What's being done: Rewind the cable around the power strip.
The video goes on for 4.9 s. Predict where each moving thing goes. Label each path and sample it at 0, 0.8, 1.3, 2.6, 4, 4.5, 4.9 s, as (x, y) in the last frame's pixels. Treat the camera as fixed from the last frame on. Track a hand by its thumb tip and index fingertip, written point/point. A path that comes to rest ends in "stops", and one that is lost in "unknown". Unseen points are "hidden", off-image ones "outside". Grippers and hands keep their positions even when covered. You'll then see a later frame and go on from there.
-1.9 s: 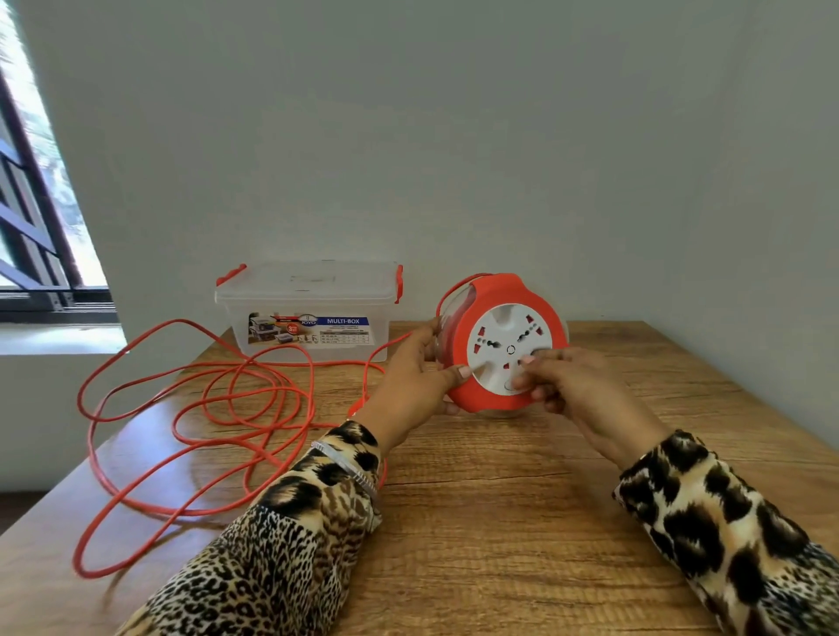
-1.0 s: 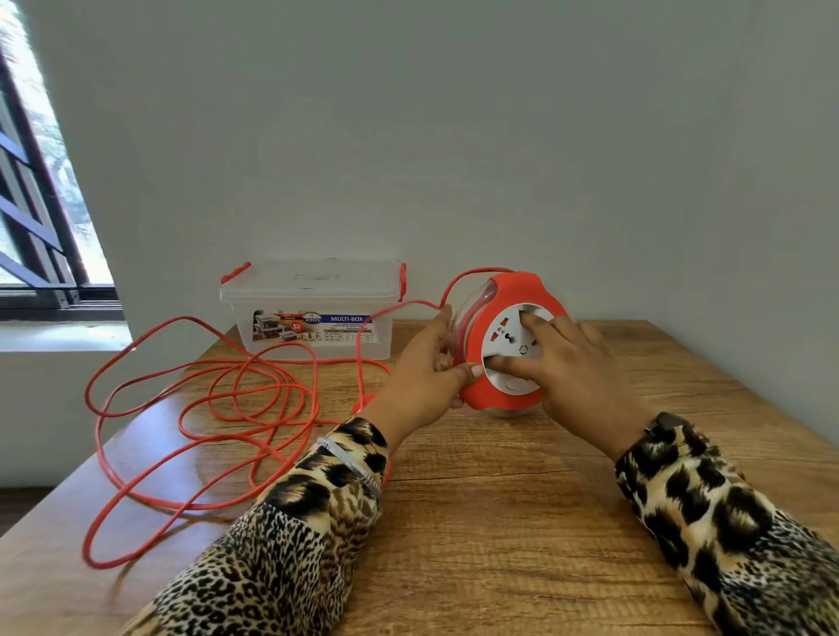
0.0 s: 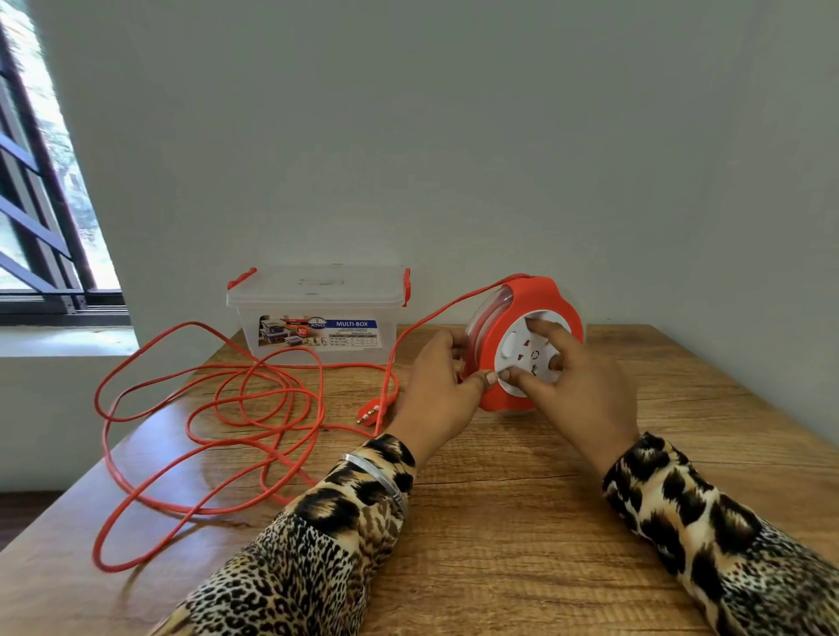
round red and white power strip reel: (526, 345) (505, 346) (506, 352) (541, 349) (546, 417) (555, 423) (555, 423)
red power cable with plug: (243, 420) (254, 409) (254, 410) (317, 382) (330, 380) (333, 411) (378, 417)
left hand: (495, 369)/(478, 336) (464, 353)/(457, 318) (466, 350)/(460, 307) (513, 370)/(492, 324) (409, 331)/(403, 326) (397, 328)/(416, 313) (367, 432)/(367, 413)
right hand: (501, 367)/(530, 317) (532, 367)/(523, 360) (517, 392)/(477, 350) (538, 330)/(557, 355) (530, 350)/(550, 352) (362, 378)/(358, 385) (496, 322)/(484, 322)

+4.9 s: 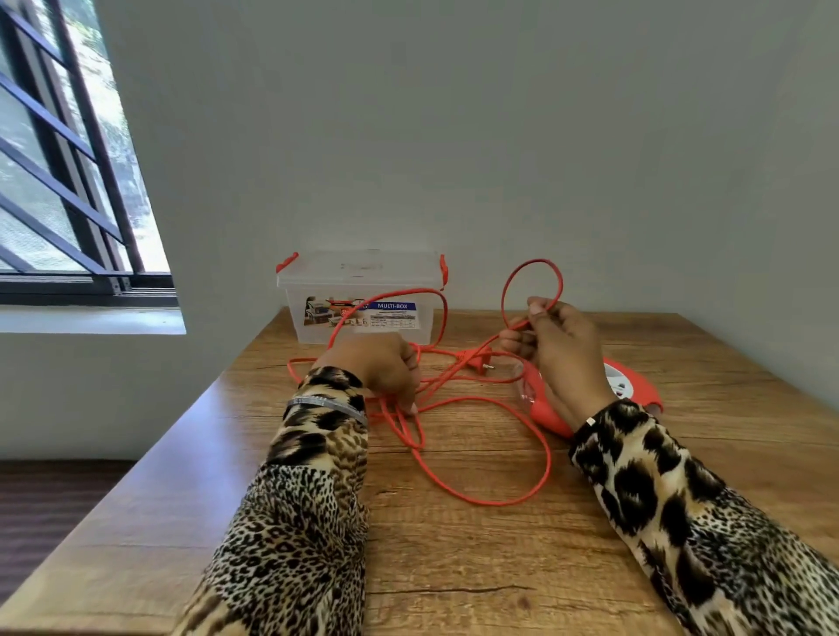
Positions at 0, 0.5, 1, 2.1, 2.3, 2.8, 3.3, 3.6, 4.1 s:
round red and white power strip reel: (611, 391) (611, 391) (601, 392) (600, 334) (594, 337) (585, 343) (592, 349) (622, 329) (623, 333)
red power cable with plug: (433, 387) (406, 378) (376, 370) (376, 370) (376, 370) (376, 370) (376, 370) (376, 367) (384, 364)
left hand: (413, 404)/(412, 388) (370, 326)/(360, 332) (611, 427)/(588, 438) (498, 314)/(539, 350) (457, 315)/(538, 355) (533, 328)/(537, 342) (560, 324)/(554, 320) (584, 329)/(577, 309) (597, 367)/(577, 341)
right hand: (536, 304)/(525, 304) (534, 319)/(522, 314) (577, 339)/(587, 346) (607, 345)/(628, 301) (604, 346)/(622, 305) (599, 348)/(595, 306) (596, 381)/(562, 343) (586, 346)/(615, 300) (609, 323)/(603, 331)

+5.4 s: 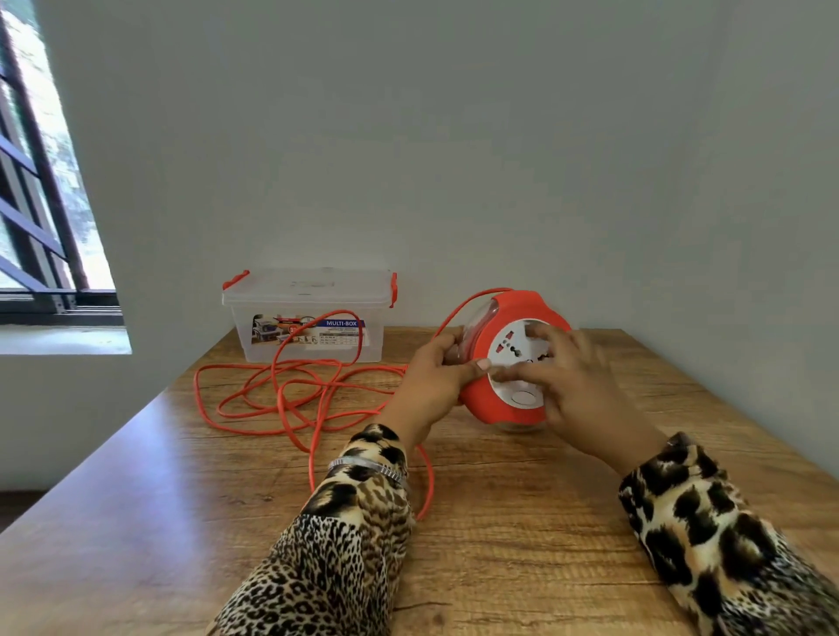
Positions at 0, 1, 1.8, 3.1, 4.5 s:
round red and white power strip reel: (514, 359) (531, 360) (505, 361) (530, 351) (476, 503)
red power cable with plug: (308, 391) (332, 388) (320, 393) (365, 359) (330, 391)
left hand: (488, 361)/(484, 333) (513, 389)/(487, 352) (480, 363)/(476, 318) (511, 378)/(486, 341) (268, 293)/(289, 310)
right hand: (524, 400)/(500, 374) (529, 352)/(541, 347) (532, 398)/(492, 376) (514, 374)/(531, 324) (384, 379)/(380, 390)

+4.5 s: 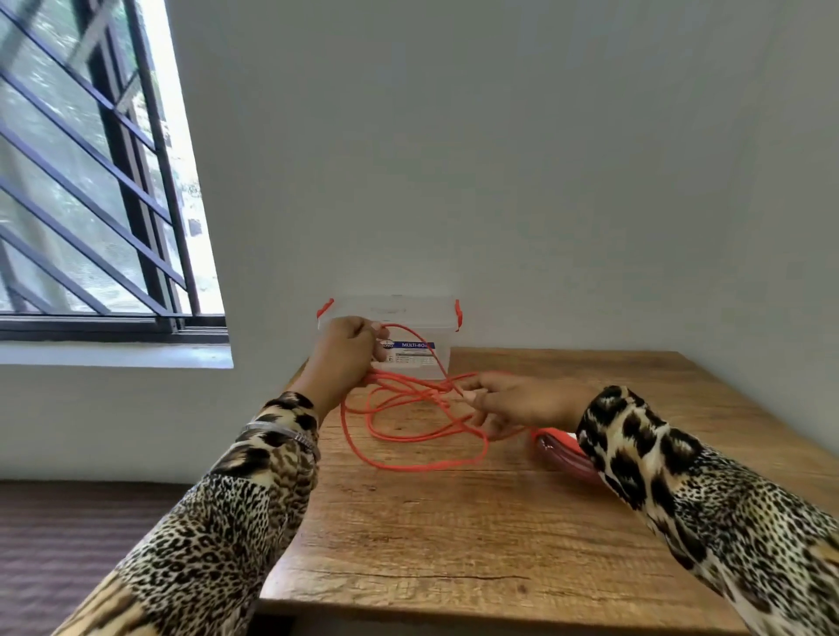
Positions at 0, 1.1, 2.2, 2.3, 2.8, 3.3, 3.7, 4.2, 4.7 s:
red power cable with plug: (413, 404) (432, 428) (415, 423) (417, 424) (397, 402) (418, 425) (408, 419) (386, 373) (391, 395)
left hand: (368, 322)/(384, 336) (452, 375)/(459, 377) (443, 327)/(463, 380) (477, 349)/(487, 378) (340, 319)/(348, 327) (450, 337)/(423, 311) (419, 311)/(416, 336) (299, 308)/(306, 323) (266, 351)/(274, 357)
right hand: (463, 395)/(458, 404) (477, 389)/(467, 395) (463, 325)/(457, 367) (457, 327)/(459, 371) (454, 360)/(458, 378) (447, 345)/(443, 356) (437, 329)/(439, 348) (497, 281)/(492, 300) (548, 289)/(537, 299)

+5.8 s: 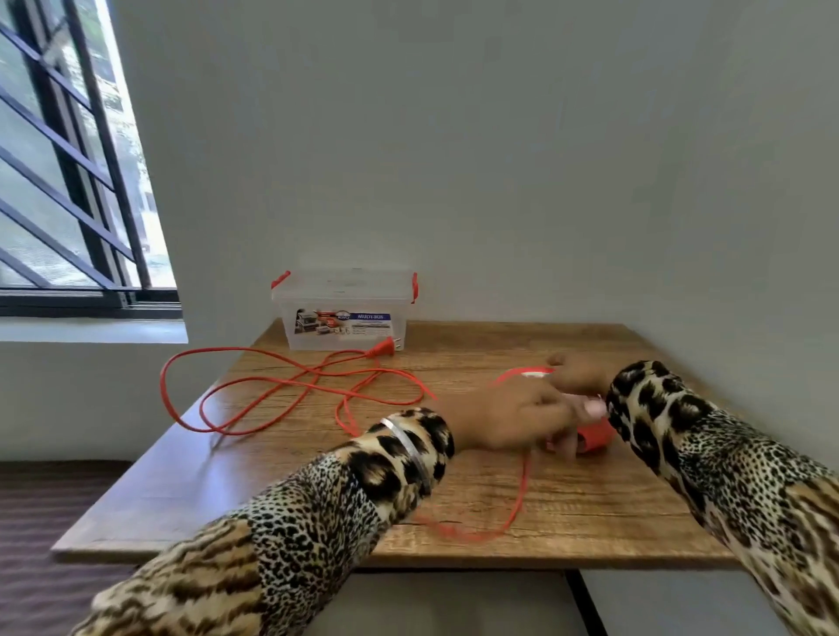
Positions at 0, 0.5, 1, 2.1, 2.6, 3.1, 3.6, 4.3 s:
round red and white power strip reel: (570, 413) (520, 387) (515, 328) (473, 312) (476, 315) (469, 316) (474, 312) (493, 312)
red power cable with plug: (315, 389) (315, 389) (315, 389) (306, 380) (304, 376) (308, 372) (308, 369) (317, 384)
left hand: (600, 421)/(563, 463) (484, 376)/(450, 390) (493, 348)/(476, 333) (490, 334)/(490, 302) (482, 343)/(466, 319) (464, 331)/(456, 303) (478, 336)/(470, 306) (493, 349)/(473, 323)
right hand: (521, 392)/(539, 377) (515, 355)/(525, 369) (549, 337)/(559, 322) (501, 357)/(507, 321) (500, 350)/(492, 348) (501, 374)/(475, 349) (499, 359)/(491, 314) (504, 342)/(505, 343)

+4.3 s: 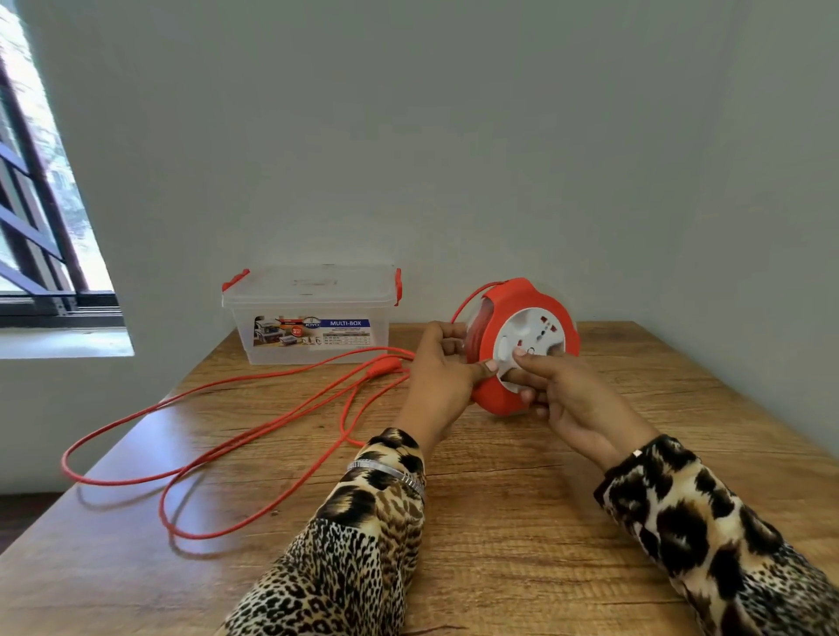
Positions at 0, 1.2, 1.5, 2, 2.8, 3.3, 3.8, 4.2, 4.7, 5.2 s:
round red and white power strip reel: (522, 346) (522, 347) (525, 346) (514, 349) (535, 353) (527, 356) (498, 364) (520, 352) (528, 352) (495, 357)
red power cable with plug: (269, 422) (273, 419) (283, 418) (284, 420) (283, 418) (301, 405) (289, 406) (295, 404) (290, 409) (284, 411)
left hand: (496, 363)/(470, 331) (496, 353)/(477, 291) (497, 356)/(482, 314) (478, 351)/(467, 314) (503, 373)/(478, 339) (496, 369)/(477, 342) (457, 337)/(449, 310) (486, 353)/(470, 316) (506, 370)/(491, 338) (459, 352)/(456, 319)
right hand: (510, 354)/(509, 354) (506, 355)/(535, 312) (520, 365)/(544, 331) (538, 365)/(542, 342) (513, 369)/(535, 317) (530, 359)/(546, 351) (498, 400)/(460, 364) (512, 378)/(509, 323) (529, 347)/(528, 354) (526, 396)/(478, 371)

